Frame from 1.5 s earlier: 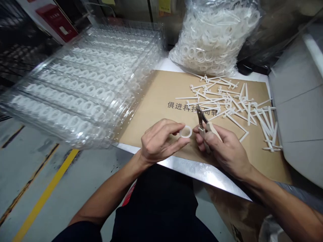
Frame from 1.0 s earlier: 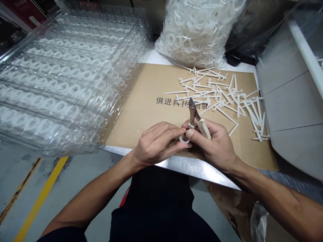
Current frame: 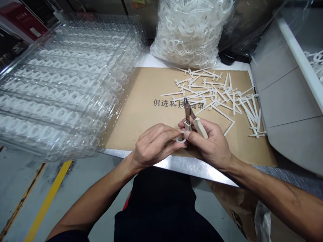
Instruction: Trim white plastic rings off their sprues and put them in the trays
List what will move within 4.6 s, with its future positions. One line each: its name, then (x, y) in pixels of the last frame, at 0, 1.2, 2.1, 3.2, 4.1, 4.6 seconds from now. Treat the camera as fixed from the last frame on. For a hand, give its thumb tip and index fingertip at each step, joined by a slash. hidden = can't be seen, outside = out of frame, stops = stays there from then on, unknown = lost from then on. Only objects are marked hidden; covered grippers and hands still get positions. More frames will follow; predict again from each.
cutting pliers with beige handles: (190, 116) (192, 113) (188, 119) (187, 122) (169, 152) (159, 160)
left hand: (185, 145)/(182, 134) (185, 143)/(180, 132) (186, 145)/(183, 135) outside outside (317, 22)/(292, 30)
right hand: (184, 132)/(180, 128) (185, 131)/(181, 127) (186, 134)/(180, 130) (185, 131)/(179, 125) (175, 155)/(168, 145) (174, 160)/(166, 147)

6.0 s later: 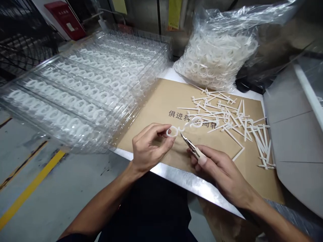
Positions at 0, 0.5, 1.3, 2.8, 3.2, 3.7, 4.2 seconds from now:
cutting pliers with beige handles: (193, 149) (192, 148) (193, 148) (193, 148) (192, 146) (221, 130) (251, 124)
white plastic ring: (172, 132) (174, 134) (175, 135) (176, 136) (175, 134) (170, 128) (165, 124)
white plastic ring: (197, 122) (200, 123) (201, 125) (202, 127) (203, 141) hidden hidden
white plastic sprue: (186, 126) (189, 128) (191, 130) (192, 131) (196, 137) stops
left hand: (173, 136)/(174, 129) (174, 138)/(174, 130) (176, 140)/(175, 131) (176, 141)/(177, 132) (175, 139)/(177, 131) (174, 130)/(177, 119) (213, 152)/(206, 144)
right hand: (196, 155)/(190, 163) (195, 154)/(190, 161) (195, 153)/(191, 162) (195, 153)/(194, 165) (194, 151)/(191, 161) (231, 137)/(206, 135) (262, 129)/(233, 125)

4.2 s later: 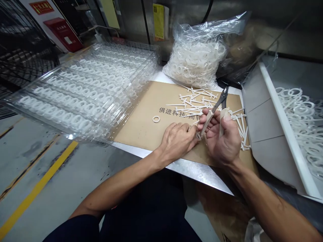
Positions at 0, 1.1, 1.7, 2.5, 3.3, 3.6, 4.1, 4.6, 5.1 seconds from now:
cutting pliers with beige handles: (217, 109) (221, 106) (214, 110) (179, 135) stops
white plastic ring: hidden hidden (171, 129) (160, 122) (161, 123) stops
white plastic sprue: (182, 127) (182, 127) (182, 128) (176, 117) (179, 120) (179, 120) stops
left hand: (198, 139)/(191, 133) (176, 141)/(178, 141) (171, 133)/(173, 127) (164, 126)/(160, 118) (165, 127)/(162, 118) stops
right hand: (224, 111)/(206, 111) (227, 110)/(210, 108) (219, 113)/(204, 111) (180, 140)/(175, 141) (179, 140)/(178, 146) stops

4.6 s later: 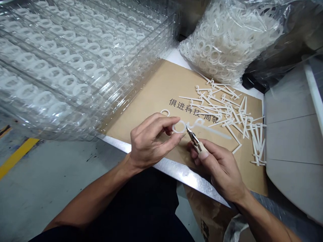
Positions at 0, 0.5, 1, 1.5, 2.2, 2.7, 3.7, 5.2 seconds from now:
cutting pliers with beige handles: (195, 141) (195, 141) (196, 139) (199, 135) (198, 136) (227, 125) (228, 136) (215, 137)
white plastic ring: (179, 126) (179, 127) (180, 127) (180, 127) (180, 128) (177, 126) (164, 139) (163, 137)
white plastic sprue: (202, 125) (203, 125) (188, 118) stops
left hand: (182, 130)/(181, 121) (183, 131)/(182, 121) (185, 133)/(183, 123) (188, 138)/(180, 123) (189, 137)/(180, 124) (184, 134)/(178, 121) (167, 144)/(166, 133) (167, 143)/(166, 133)
right hand: (198, 148)/(190, 151) (197, 148)/(190, 152) (200, 144)/(190, 153) (202, 142)/(191, 147) (201, 143)/(190, 147) (241, 137)/(204, 121) (218, 130)/(202, 132) (206, 133)/(193, 135)

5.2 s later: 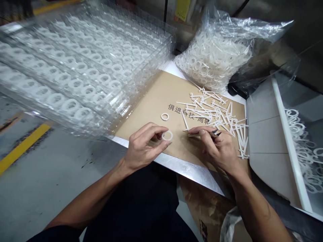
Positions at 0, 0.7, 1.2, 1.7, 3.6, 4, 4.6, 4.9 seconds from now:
cutting pliers with beige handles: (208, 135) (202, 149) (196, 152) (191, 155) hidden (184, 151) (190, 134) (188, 137)
white plastic ring: (167, 136) (103, 105) hidden hidden hidden hidden hidden hidden
left hand: (170, 141)/(170, 132) (104, 119)/(115, 93) (83, 4)/outside outside (96, 14)/(96, 17) (85, 2)/(85, 3) (181, 23)/(174, 13) (236, 86)/(241, 74)
right hand: (201, 131)/(191, 134) (193, 149)/(187, 139) unknown

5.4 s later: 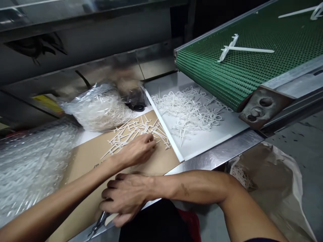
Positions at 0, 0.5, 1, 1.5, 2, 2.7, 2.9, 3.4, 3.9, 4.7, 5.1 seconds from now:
cutting pliers with beige handles: (102, 220) (104, 212) (106, 215) (107, 236) (94, 202) (106, 190) (107, 190) (110, 188) (110, 188) (110, 187) (112, 187)
white plastic sprue with ring: hidden hidden (153, 115) (114, 172) (100, 173) (92, 177) (91, 177) (95, 177) (96, 178) (97, 177) (101, 171)
white plastic ring: hidden hidden hidden (103, 179) (95, 183) (85, 193) (83, 194) (86, 192) stops
left hand: (153, 148)/(154, 150) (176, 127)/(178, 126) (149, 112)/(147, 113) (103, 177)/(107, 176) (97, 185)/(95, 180) (89, 195)/(80, 190) (89, 194)/(80, 191) (92, 193)/(81, 189) (93, 193)/(83, 188) stops
right hand: (109, 219)/(108, 205) (113, 212)/(107, 200) (113, 218)/(109, 202) (117, 231)/(105, 224) (97, 207)/(91, 199) (103, 194)/(109, 195) (103, 195)/(111, 196) (106, 193)/(113, 195) (107, 193)/(112, 195) (108, 191)/(114, 198) (110, 191)/(118, 198)

